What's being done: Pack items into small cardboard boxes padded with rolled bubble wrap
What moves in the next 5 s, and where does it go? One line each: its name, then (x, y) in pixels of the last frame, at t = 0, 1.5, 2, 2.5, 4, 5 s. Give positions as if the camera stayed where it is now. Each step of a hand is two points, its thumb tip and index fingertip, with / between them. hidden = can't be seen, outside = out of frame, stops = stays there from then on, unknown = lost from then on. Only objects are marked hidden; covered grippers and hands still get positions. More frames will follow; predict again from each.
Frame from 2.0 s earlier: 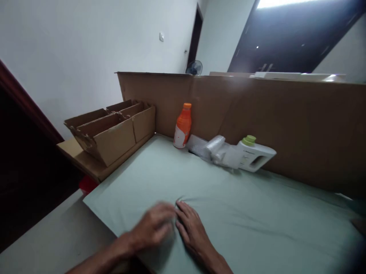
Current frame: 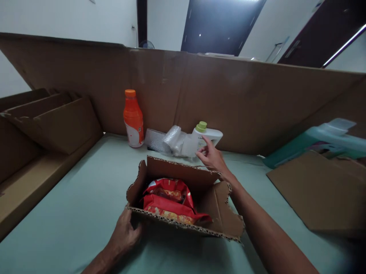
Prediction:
small cardboard box with red snack bags: (180, 202) (160, 195) (163, 196) (156, 196) (151, 192) (151, 192)
narrow bubble wrap strip: (191, 146) (237, 210) (237, 210) (237, 210) (237, 210) (216, 212)
wide bubble wrap sheet: (172, 138) (172, 138) (175, 139) (242, 220) (164, 273) (164, 268)
left hand: (145, 216)/(142, 211) (130, 216)/(129, 206) (132, 214)/(131, 212) (129, 211)/(120, 189) outside/(141, 258) outside/(135, 246)
right hand: (197, 153)/(198, 141) (209, 216)/(196, 207) (177, 129)/(172, 128) (255, 233)/(248, 222) (239, 273)/(235, 255) (225, 247)/(223, 241)

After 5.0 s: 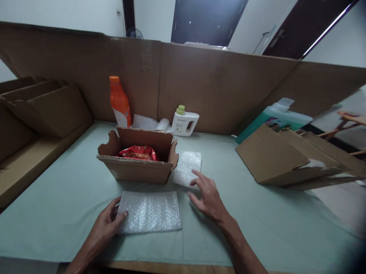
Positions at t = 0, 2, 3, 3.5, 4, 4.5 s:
narrow bubble wrap strip: (188, 169) (170, 211) (171, 213) (150, 194) stops
wide bubble wrap sheet: (150, 212) (81, 184) (75, 183) (75, 183) (60, 181) (57, 183)
left hand: (130, 209)/(127, 198) (81, 177)/(82, 170) (145, 229)/(144, 232) (115, 181)/(116, 173) (87, 186)/(88, 177) (136, 212)/(140, 193)
right hand: (191, 190)/(190, 186) (173, 192)/(172, 180) (195, 172)/(195, 172) (184, 195)/(186, 182) (191, 207)/(190, 197) (157, 204)/(156, 189)

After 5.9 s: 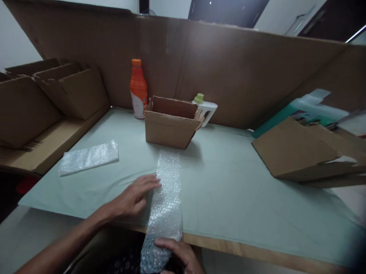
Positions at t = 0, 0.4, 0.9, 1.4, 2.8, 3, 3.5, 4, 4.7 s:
narrow bubble wrap strip: (166, 204) (167, 184) (168, 182) (169, 189) (172, 194) (164, 202) (160, 203) (175, 200) (200, 190)
left hand: (142, 196)/(161, 182) (156, 207)/(161, 191) (155, 203)/(156, 183) (156, 210)/(161, 198) (155, 208)/(151, 190) (160, 205)/(163, 198) (158, 204)/(156, 197) (166, 213)/(170, 193) (166, 123)/(172, 112)
right hand: (162, 270)/(157, 237) (179, 217)/(184, 191) (174, 216)/(168, 208) (176, 210)/(172, 203) (176, 199)/(172, 192) (171, 207)/(166, 202) (169, 208)/(167, 204) (173, 203)/(177, 186) (203, 184)/(202, 180)

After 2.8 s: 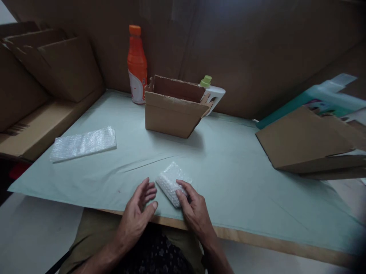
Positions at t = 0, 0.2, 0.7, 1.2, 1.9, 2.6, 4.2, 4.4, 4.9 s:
small cardboard box with red snack bags: (175, 107) (175, 107) (175, 107) (175, 107) (183, 105) (172, 129) (135, 114) (174, 141) (164, 152)
narrow bubble wrap strip: (173, 183) (165, 192) (161, 193) (177, 190) (204, 180) (205, 127) (169, 112) (199, 139) (194, 153)
left hand: (156, 198)/(151, 179) (161, 196)/(164, 188) (159, 194)/(157, 186) (166, 202)/(172, 183) (170, 107)/(177, 94) (156, 136)/(164, 141) (119, 139)/(106, 129) (149, 157)/(141, 143) (144, 168)/(139, 156)
right hand: (178, 190)/(174, 182) (173, 197)/(167, 191) (170, 198)/(169, 194) (175, 194)/(179, 176) (208, 175)/(206, 170) (211, 127)/(202, 122) (168, 147)/(172, 134) (191, 168)/(195, 159) (188, 188)/(200, 145)

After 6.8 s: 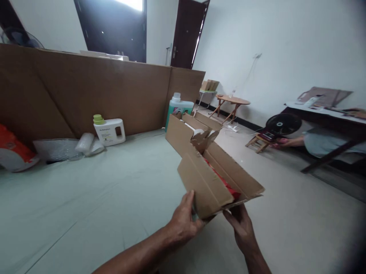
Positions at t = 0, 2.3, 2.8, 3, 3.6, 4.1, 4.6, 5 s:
small cardboard box with cracker packet: outside outside outside outside outside (74, 207) (75, 183) (81, 154)
left hand: (204, 225)/(194, 191) outside outside outside outside outside (23, 230)/(26, 212) (46, 185)/(43, 168)

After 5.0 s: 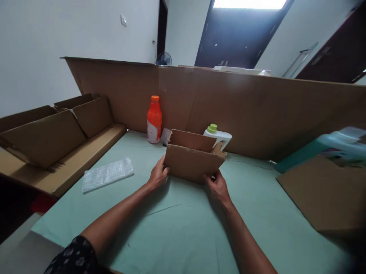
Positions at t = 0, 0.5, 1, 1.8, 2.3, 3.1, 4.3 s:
wide bubble wrap sheet: (108, 174) (108, 174) (163, 215) (160, 220) (144, 251) (182, 242) (181, 234)
left hand: (168, 168)/(169, 154) (123, 175)/(126, 171) (166, 230)/(174, 217) (140, 212)/(148, 201) (140, 217)/(147, 201) (160, 191)/(160, 188) (158, 218)/(165, 209)
right hand: (203, 174)/(206, 168) (204, 190)/(203, 184) (208, 218)/(203, 207) (184, 210)/(185, 203) (178, 221)/(174, 220) (212, 197)/(210, 195) (210, 246)/(203, 242)

